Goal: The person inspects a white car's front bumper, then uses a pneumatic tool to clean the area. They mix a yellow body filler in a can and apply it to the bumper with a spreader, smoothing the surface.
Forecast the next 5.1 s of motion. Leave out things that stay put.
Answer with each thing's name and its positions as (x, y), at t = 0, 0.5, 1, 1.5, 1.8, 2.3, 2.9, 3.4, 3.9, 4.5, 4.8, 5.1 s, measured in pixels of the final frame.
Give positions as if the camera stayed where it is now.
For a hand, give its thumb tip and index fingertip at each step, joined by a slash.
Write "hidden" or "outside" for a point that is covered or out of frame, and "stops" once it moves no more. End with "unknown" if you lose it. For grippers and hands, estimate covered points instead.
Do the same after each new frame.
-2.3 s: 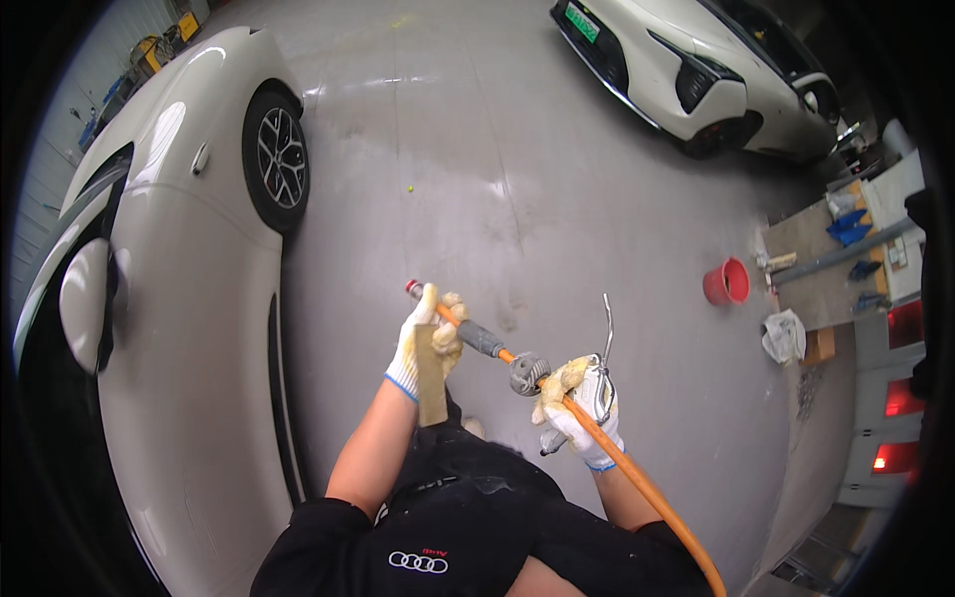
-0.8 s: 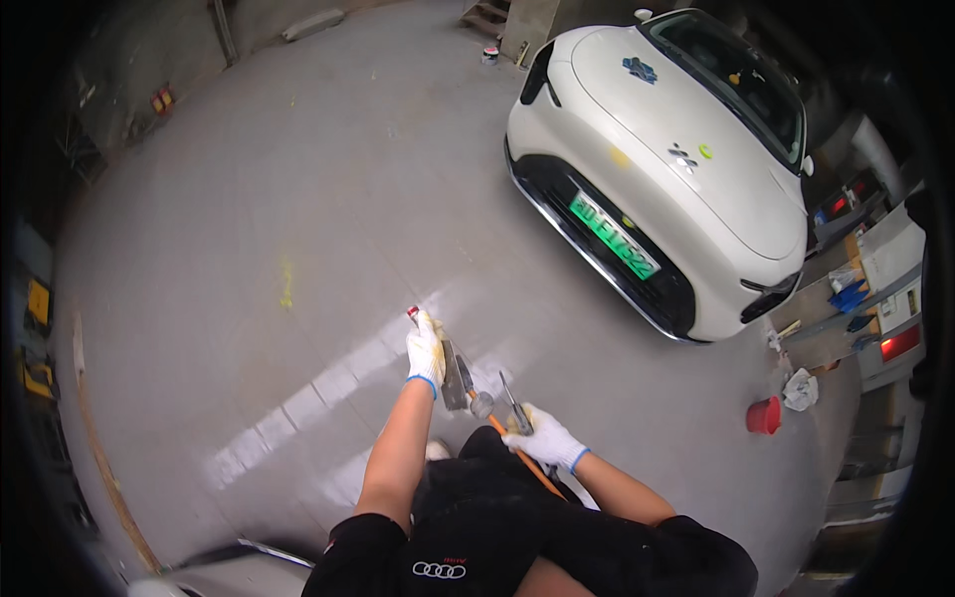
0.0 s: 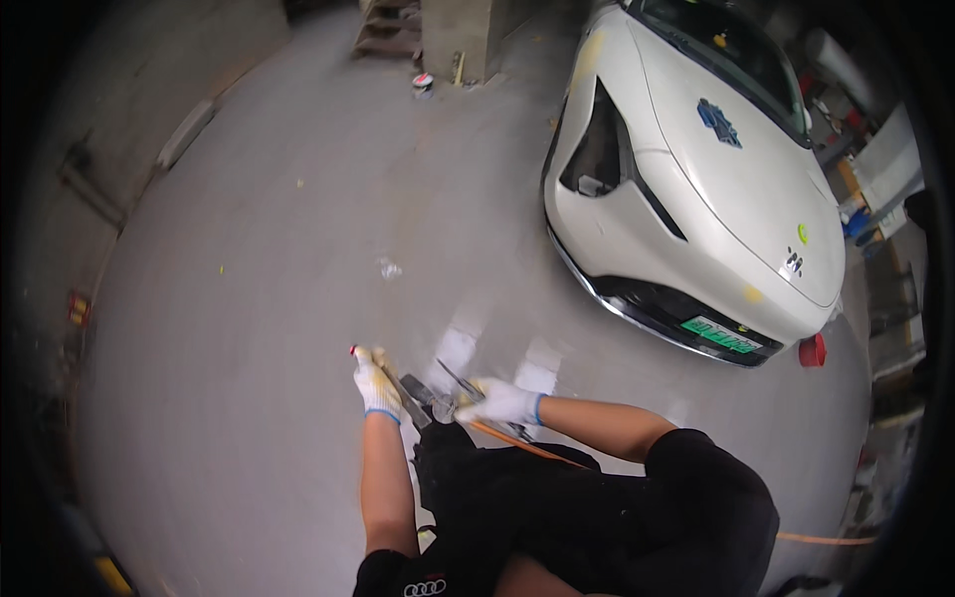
silver air blow gun: (470, 390) (337, 233) (250, 112) (304, 80) (294, 18) (297, 8) (486, 60) (548, 71) (557, 82) (552, 86) stops
orange air hose: (445, 410) (298, 219) (233, 98) (282, 64) (294, 48) (295, 43) (453, 81) (525, 106) (551, 123) stops
yellow filler spreader: (406, 396) (275, 227) (215, 100) (267, 59) hidden hidden hidden hidden hidden hidden hidden hidden
dark metal scraper: (413, 407) hidden hidden hidden hidden hidden (395, 100) (469, 115) (492, 129) stops
left hand: (350, 346)/(377, 354) (257, 188)/(273, 194) (208, 74)/(216, 77) (281, 28)/(300, 30) (282, 48)/(292, 56) (280, 45)/(294, 48) (453, 77)/(452, 91) (517, 94)/(518, 104) (526, 107)/(532, 117) stops
right hand: (461, 420)/(462, 406) (327, 244)/(333, 229) (253, 117)/(255, 109) (294, 84)/(309, 74) (305, 0)/(313, 2) outside (473, 58)/(484, 70) (537, 70)/(541, 82) (548, 81)/(552, 92) stops

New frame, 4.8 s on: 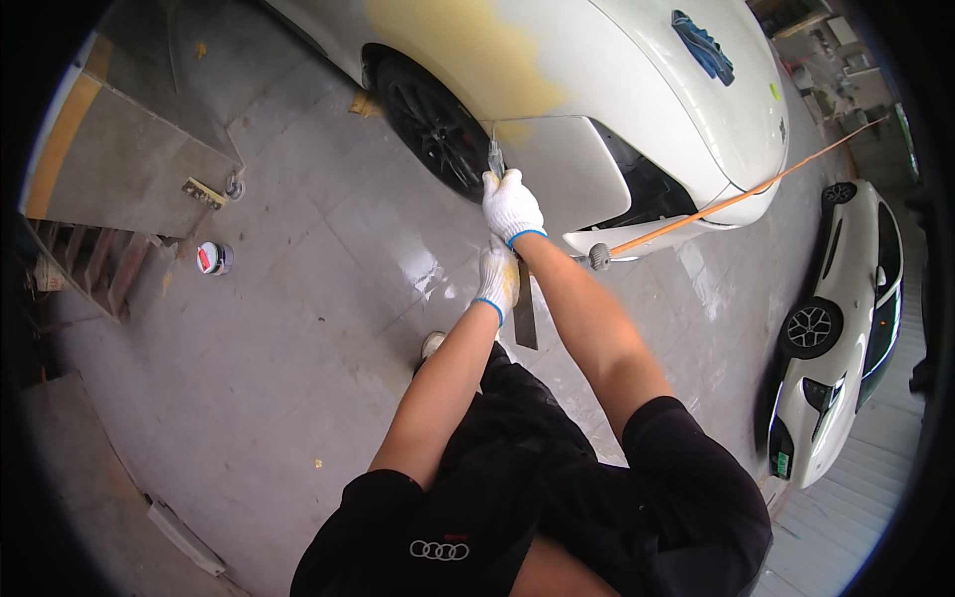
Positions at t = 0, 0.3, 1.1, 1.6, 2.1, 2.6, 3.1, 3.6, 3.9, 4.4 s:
silver air blow gun: (495, 160) (499, 166) (479, 162) (467, 118) (439, 102) (435, 112) (440, 129) (489, 164) (504, 182) (557, 228)
orange air hose: (600, 257) (605, 259) (592, 246) (589, 223) (586, 198) (588, 206) (592, 221) (597, 259) (600, 276) (615, 312)
dark metal scraper: (525, 313) (526, 311) (515, 304) (509, 293) (505, 279) (504, 285) (505, 295) (494, 321) (492, 331) (518, 358)
left hand: (488, 226)/(515, 237) (495, 228)/(517, 235) (486, 225)/(506, 229) (476, 199)/(496, 196) (462, 178)/(485, 177) (462, 188)/(488, 189) (462, 204)/(494, 209) (486, 236)/(508, 247) (493, 246)/(515, 262) (522, 280)/(539, 293)
right hand: (488, 177)/(507, 183) (488, 179)/(509, 185) (472, 176)/(494, 179) (457, 140)/(481, 136) (431, 121)/(458, 120) (429, 133)/(454, 138) (434, 149)/(461, 152) (480, 182)/(501, 191) (494, 197)/(514, 208) (544, 239)/(554, 256)

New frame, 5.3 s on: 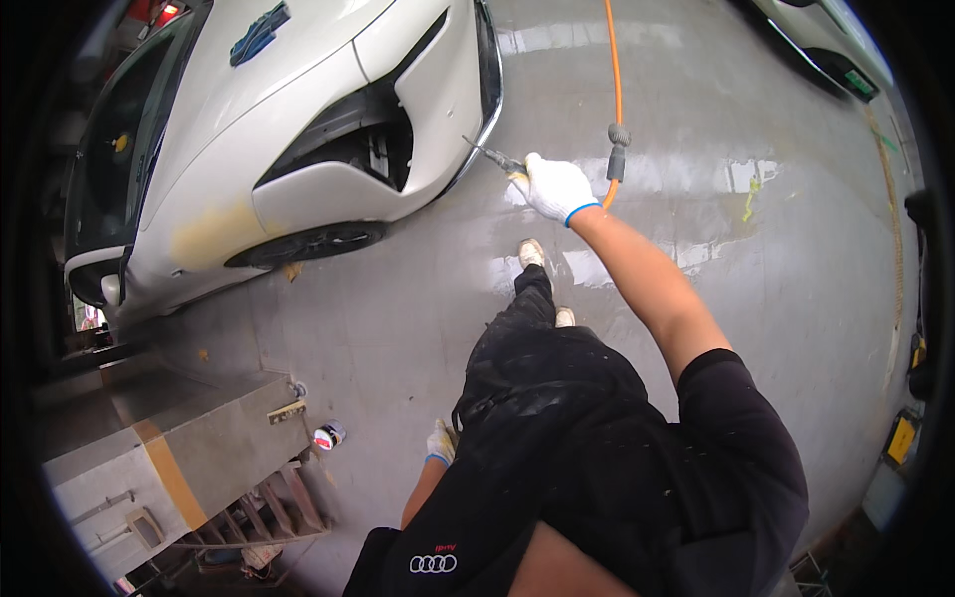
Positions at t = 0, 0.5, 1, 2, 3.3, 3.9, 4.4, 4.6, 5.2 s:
silver air blow gun: (504, 163) (558, 29) outside outside outside outside outside outside outside
orange air hose: (619, 136) (651, 17) outside outside outside outside outside stops
yellow filler spreader: hidden (447, 267) (532, 247) (594, 5) hidden (598, 30) (590, 22) (584, 14) (579, 1)
dark metal scraper: (450, 288) (449, 277) (541, 260) hidden hidden hidden hidden hidden hidden
left hand: (431, 413)/(447, 426) (428, 199)/(447, 217) (496, 193)/(515, 211) outside/(563, 4) (575, 27)/(580, 31) (565, 33)/(573, 31) (553, 15)/(561, 26) (550, 4)/(556, 20) outside/(552, 10)
right hand: (514, 178)/(536, 173) (567, 37)/(584, 42) outside outside outside outside outside outside outside

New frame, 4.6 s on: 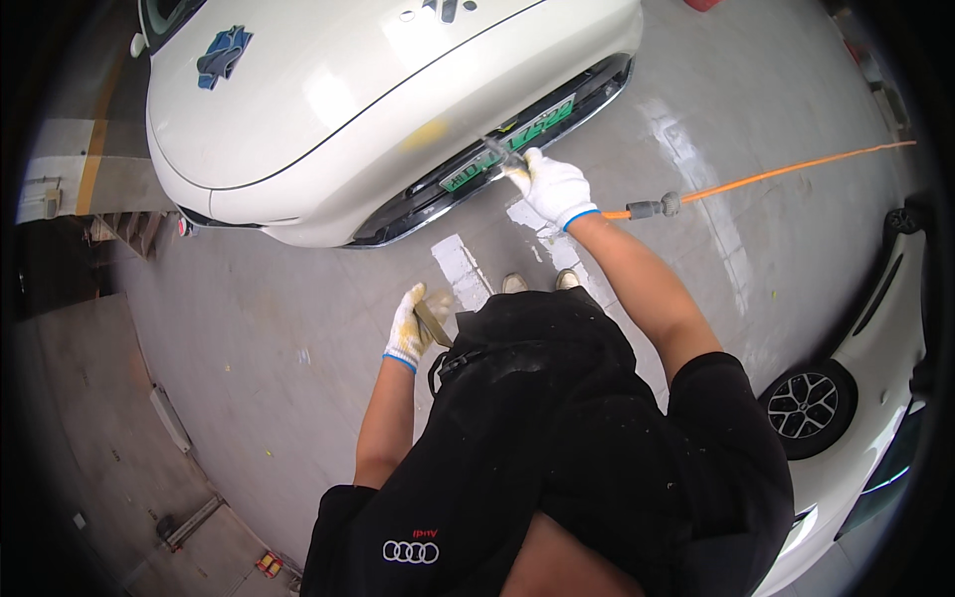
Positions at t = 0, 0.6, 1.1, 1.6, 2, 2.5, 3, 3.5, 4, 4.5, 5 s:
silver air blow gun: (507, 157) (601, 111) (652, 90) (651, 84) (677, 61) (690, 55) (697, 72) (705, 76) (708, 33) (728, 10) outside
orange air hose: (670, 203) (723, 194) (764, 150) (758, 147) (767, 122) (778, 109) (784, 106) (786, 110) (798, 96) (810, 65) (820, 35)
yellow filler spreader: (433, 324) (459, 310) (539, 316) hidden hidden hidden hidden hidden hidden hidden hidden
dark metal scraper: hidden hidden hidden (598, 279) (676, 284) (696, 269) (702, 257) (702, 216) (718, 116) (718, 38) (755, 23)
left hand: (417, 285)/(429, 288) (444, 267)/(450, 274) (529, 270)/(530, 288) (581, 236)/(564, 250) (662, 235)/(623, 257) (681, 218)/(647, 237) (689, 209)/(655, 218) (694, 167)/(660, 187) (683, 102)/(660, 119) (720, 20)/(721, 32) (761, 17)/(758, 22)
right hand: (509, 173)/(532, 168) (604, 125)/(618, 133) (660, 103)/(668, 111) (661, 93)/(666, 104) (686, 66)/(687, 78) (697, 60)/(698, 70) (710, 79)/(709, 86) (718, 83)/(712, 88) (719, 38)/(717, 53) (736, 14)/(739, 25) outside

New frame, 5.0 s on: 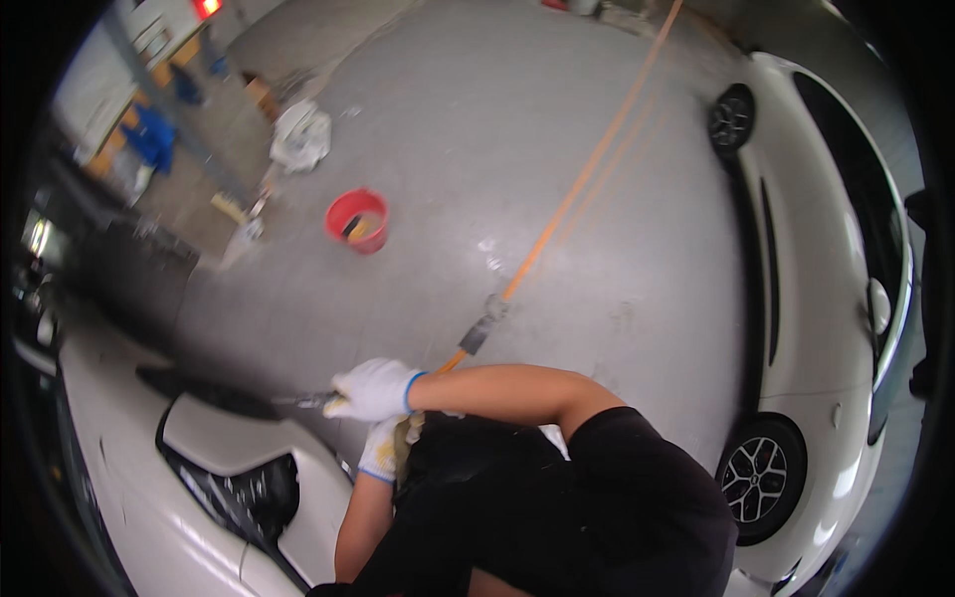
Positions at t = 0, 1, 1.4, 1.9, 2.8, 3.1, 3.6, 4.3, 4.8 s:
silver air blow gun: (313, 400) (258, 367) (327, 524) (254, 502) (274, 347) (287, 360) (297, 357) (312, 367) (294, 266)
orange air hose: (495, 307) (479, 252) (455, 385) (428, 450) (447, 350) (445, 337) (452, 318) (462, 308) (473, 300)
dark metal scraper: (403, 445) (420, 369) (407, 457) (394, 489) (448, 382) (452, 381) (445, 371) hidden hidden
left hand: (403, 404)/(408, 396) (322, 332)/(348, 327) (348, 486)/(357, 483) (306, 506)/(305, 492) (372, 358)/(380, 369) (380, 357)/(389, 359) (374, 348)/(405, 342) (408, 328)/(408, 326) (383, 298)/(394, 297)
right hand: (331, 410)/(351, 395) (569, 55)/(578, 53) (520, 120)/(520, 128) (446, 268)/(450, 267) (304, 374)/(327, 383) (311, 384)/(337, 386) (319, 367)/(342, 372) (335, 369)/(358, 369) (306, 320)/(331, 334)

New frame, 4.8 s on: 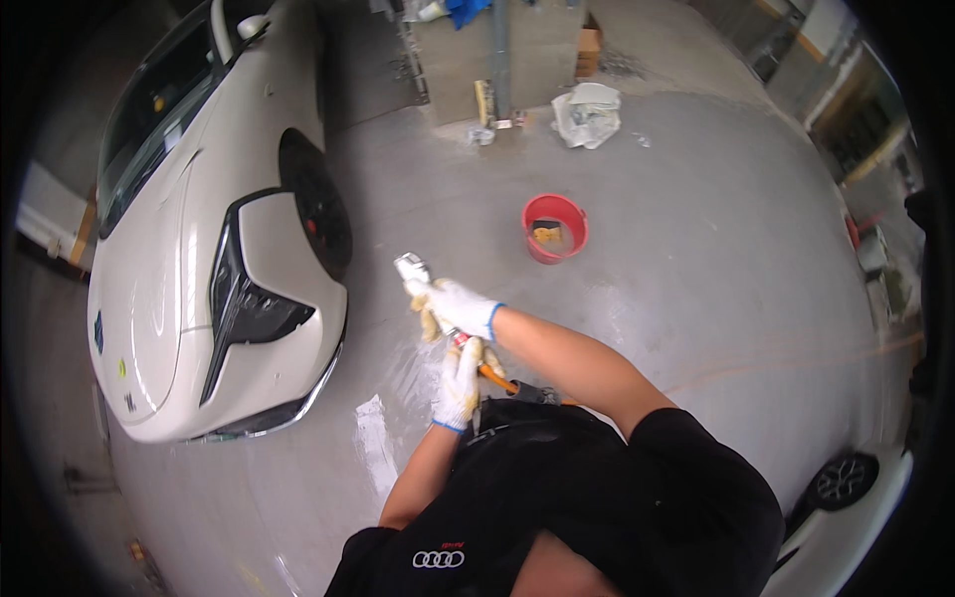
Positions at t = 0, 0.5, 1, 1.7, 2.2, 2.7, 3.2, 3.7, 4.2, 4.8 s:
silver air blow gun: (418, 279) (438, 212) (566, 6) outside outside outside outside hidden hidden hidden
orange air hose: (540, 396) (576, 353) (602, 235) (598, 173) (598, 173) (598, 173) hidden hidden hidden hidden
yellow filler spreader: hidden hidden hidden hidden hidden hidden (550, 263) (414, 414) (259, 522) (146, 500)
dark metal scraper: hidden (517, 359) (547, 251) (566, 172) (568, 202) (577, 161) (558, 260) (393, 418) (256, 535) (164, 519)
left hand: (476, 339)/(486, 346) (449, 296)/(480, 309) (551, 119)/(546, 126) (564, 145)/(557, 159) (549, 178)/(551, 198) (529, 145)/(536, 155) (521, 259)/(500, 299) (370, 445)/(377, 418) (241, 546)/(248, 538) (156, 522)/(159, 509)
right hand: (411, 284)/(418, 309) (414, 246)/(427, 274) (520, 66)/(514, 85) outside outside (543, 127)/(535, 135) (584, 262)/(578, 270) (457, 413)/(413, 417) (278, 525)/(279, 516) (148, 504)/(150, 504)

